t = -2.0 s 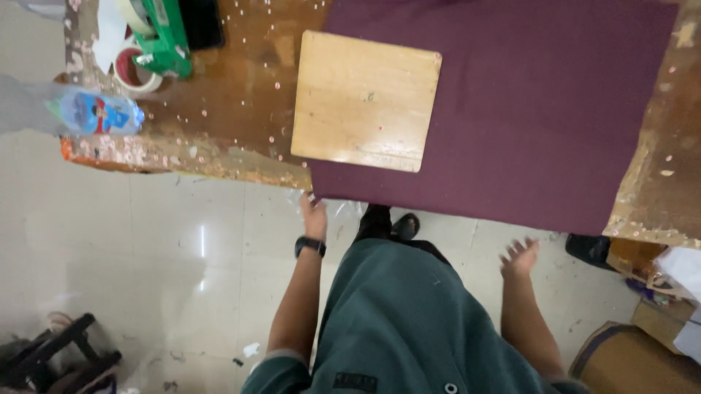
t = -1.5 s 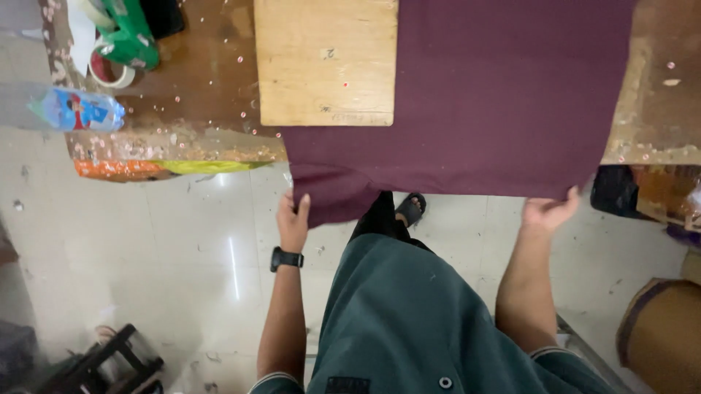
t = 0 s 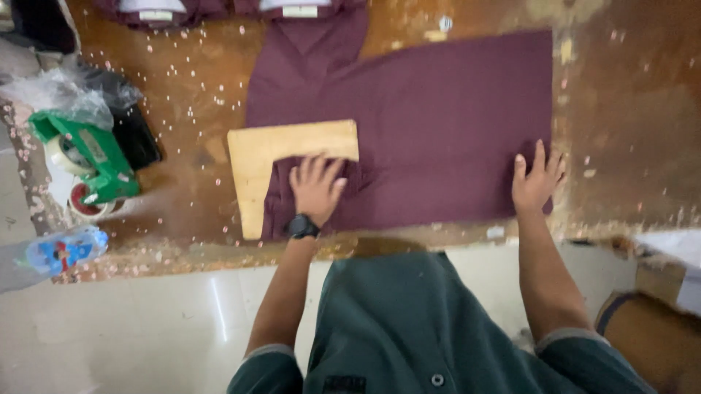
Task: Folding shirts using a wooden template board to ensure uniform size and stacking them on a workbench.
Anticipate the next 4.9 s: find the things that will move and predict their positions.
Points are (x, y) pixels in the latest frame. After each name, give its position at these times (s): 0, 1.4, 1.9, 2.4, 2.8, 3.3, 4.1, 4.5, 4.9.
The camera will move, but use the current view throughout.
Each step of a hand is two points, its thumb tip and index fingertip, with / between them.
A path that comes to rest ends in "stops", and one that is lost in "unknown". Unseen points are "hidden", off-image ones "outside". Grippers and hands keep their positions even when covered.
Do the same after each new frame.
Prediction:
maroon shirt: (405, 137) (405, 175) (402, 177) (396, 173) (396, 173) (396, 173) (368, 176) (357, 170) (354, 163)
left hand: (343, 179)/(339, 161) (272, 184)/(274, 185) (303, 187)/(292, 171) (374, 192)/(366, 174) (489, 193)/(494, 171) (552, 203)/(546, 179) (459, 217)/(464, 215) (422, 218)/(405, 219) (480, 210)/(461, 192)
right hand: (518, 160)/(537, 142) (375, 158)/(372, 144) (361, 190)/(355, 179) (494, 142)/(505, 119) (569, 133)/(580, 116) (543, 149)/(539, 130) (456, 133)/(457, 124) (484, 159)/(472, 152) (492, 165)/(467, 161)

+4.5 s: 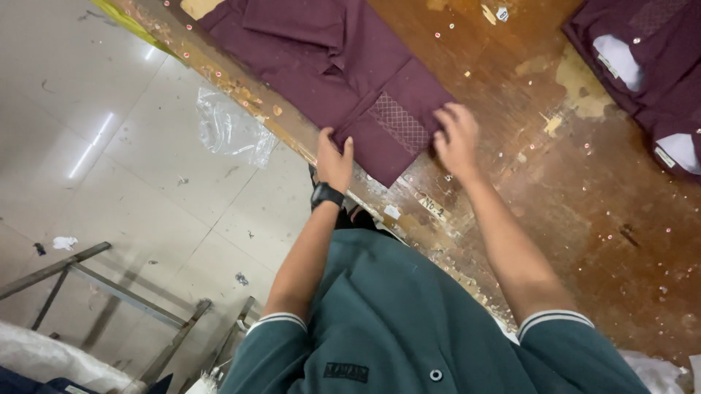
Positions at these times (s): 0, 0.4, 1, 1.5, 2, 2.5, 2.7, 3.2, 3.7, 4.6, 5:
maroon shirt: (334, 77) (336, 75) (336, 75) (336, 75) (335, 71) (305, 40) (300, 31) (284, 20) (305, 33) (298, 26) (298, 26)
wooden template board: (199, 7) (199, 7) (199, 7) (199, 7) (199, 7) (199, 7) (199, 7) outside (322, 113) (326, 114) (343, 140)
left hand: (351, 140)/(336, 131) (399, 172)/(399, 145) (368, 127)/(359, 99) (389, 129)/(396, 106) (381, 183)/(373, 137) (226, 43)/(233, 42) (202, 27)/(208, 35) outside/(163, 1) (245, 114)/(249, 96) (263, 53)/(268, 36) (266, 26)/(273, 1)
right hand: (438, 134)/(437, 114) (438, 150)/(425, 125) (419, 155)/(399, 129) (432, 163)/(420, 140) (414, 131)/(411, 127) outside outside outside (378, 67)/(368, 60) (345, 131)/(343, 128) (363, 172)/(362, 172)

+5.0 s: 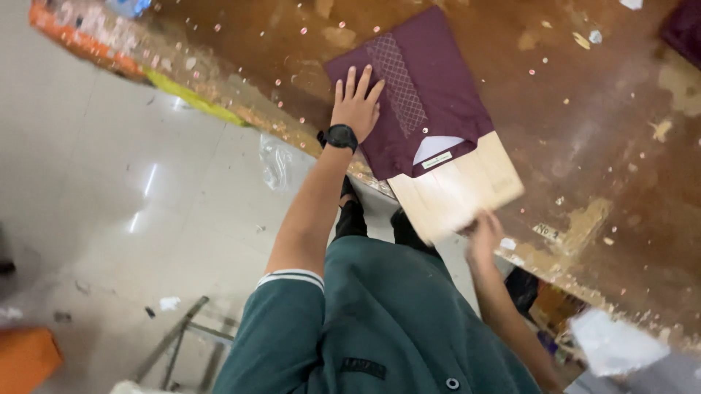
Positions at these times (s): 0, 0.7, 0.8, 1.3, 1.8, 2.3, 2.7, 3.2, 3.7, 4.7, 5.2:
maroon shirt: (407, 93) (400, 94) (399, 93) (418, 120) (395, 62) outside outside outside outside hidden hidden
wooden template board: (451, 184) (599, 91) stops
left hand: (376, 104)/(382, 81) (370, 148)/(349, 138) (371, 148)/(354, 143) (365, 144)/(353, 137) (338, 55)/(341, 41) outside outside (353, 3)/outside (308, 155)/(306, 131) outside outside
right hand: (481, 213)/(480, 213) (489, 114)/(501, 103) (464, 100)/(481, 86) (459, 144)/(472, 131) (431, 75)/(432, 49) outside outside (370, 40)/(372, 20) (360, 159)/(358, 139) (211, 391)/(203, 382) outside

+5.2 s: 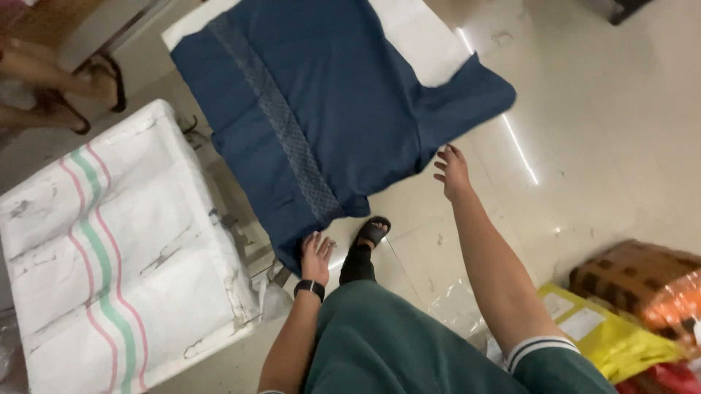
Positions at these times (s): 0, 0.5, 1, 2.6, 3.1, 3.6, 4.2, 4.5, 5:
navy blue shirt: (312, 109) (327, 111) (461, 180) outside outside outside outside stops
left hand: (315, 233)/(312, 232) (319, 244)/(317, 250) (465, 259)/(446, 253) outside outside outside outside outside outside
right hand: (446, 144)/(448, 145) (446, 170)/(444, 167) (629, 339)/(621, 334) unknown

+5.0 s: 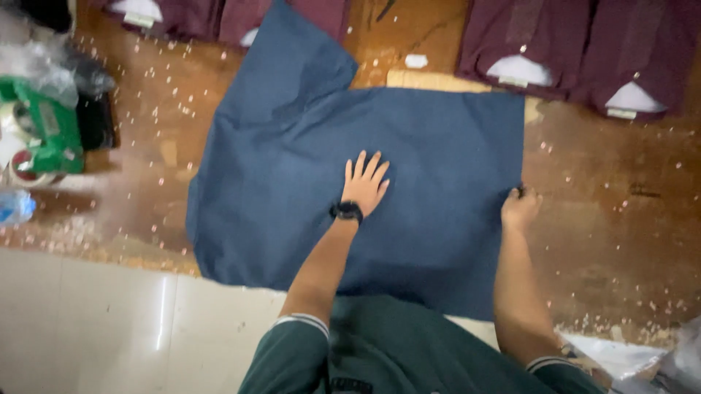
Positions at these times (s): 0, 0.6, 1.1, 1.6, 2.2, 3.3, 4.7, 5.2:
wooden template board: (436, 80) (436, 80) (651, 208) (431, 204) (461, 174) (467, 183) (480, 191) (341, 196)
left hand: (386, 184)/(386, 165) (393, 184)/(392, 162) (327, 221)/(323, 202) (272, 237)/(267, 221) (254, 170)/(249, 148) (238, 248)/(240, 229) (243, 198)/(231, 177) (187, 222)/(182, 204)
right hand: (517, 189)/(522, 187) (492, 168)/(501, 170) (685, 252)/(686, 252) (487, 228)/(484, 225) (490, 211)/(502, 215) (496, 226)/(501, 223) (502, 240)/(505, 237) (368, 185)/(369, 172)

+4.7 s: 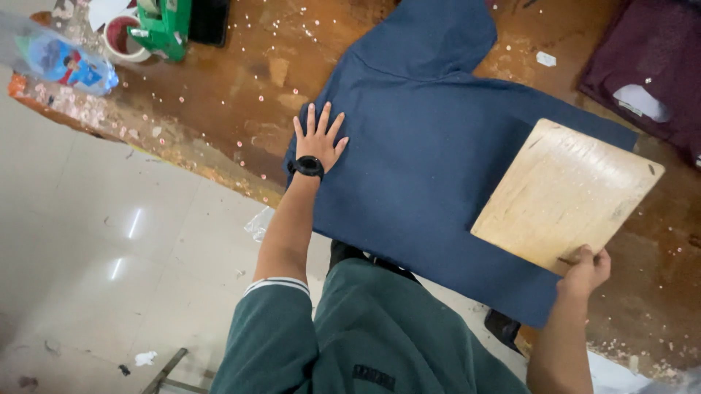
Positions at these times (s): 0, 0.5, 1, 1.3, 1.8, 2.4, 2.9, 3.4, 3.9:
wooden template board: (566, 199) (424, 169) (332, 143) (343, 145) (332, 130) stops
navy blue shirt: (444, 175) (444, 175) (444, 175) (444, 175) (444, 175) (442, 242) (462, 177) (470, 160) (470, 160)
left hand: (349, 139)/(344, 114) (299, 144)/(298, 124) (271, 163)/(264, 141) (274, 161)/(265, 140) (280, 222)/(271, 204) (268, 269)/(269, 268) (328, 112)/(330, 100) (396, 195)/(406, 177) (409, 182)/(416, 161)
right hand: (588, 249)/(591, 246) (477, 162)/(480, 150) (368, 130)/(371, 111) (431, 228)/(442, 214) (475, 294)/(464, 290) (500, 340)/(498, 327) (571, 252)/(580, 257) (452, 233)/(469, 219) (471, 242)/(486, 229)

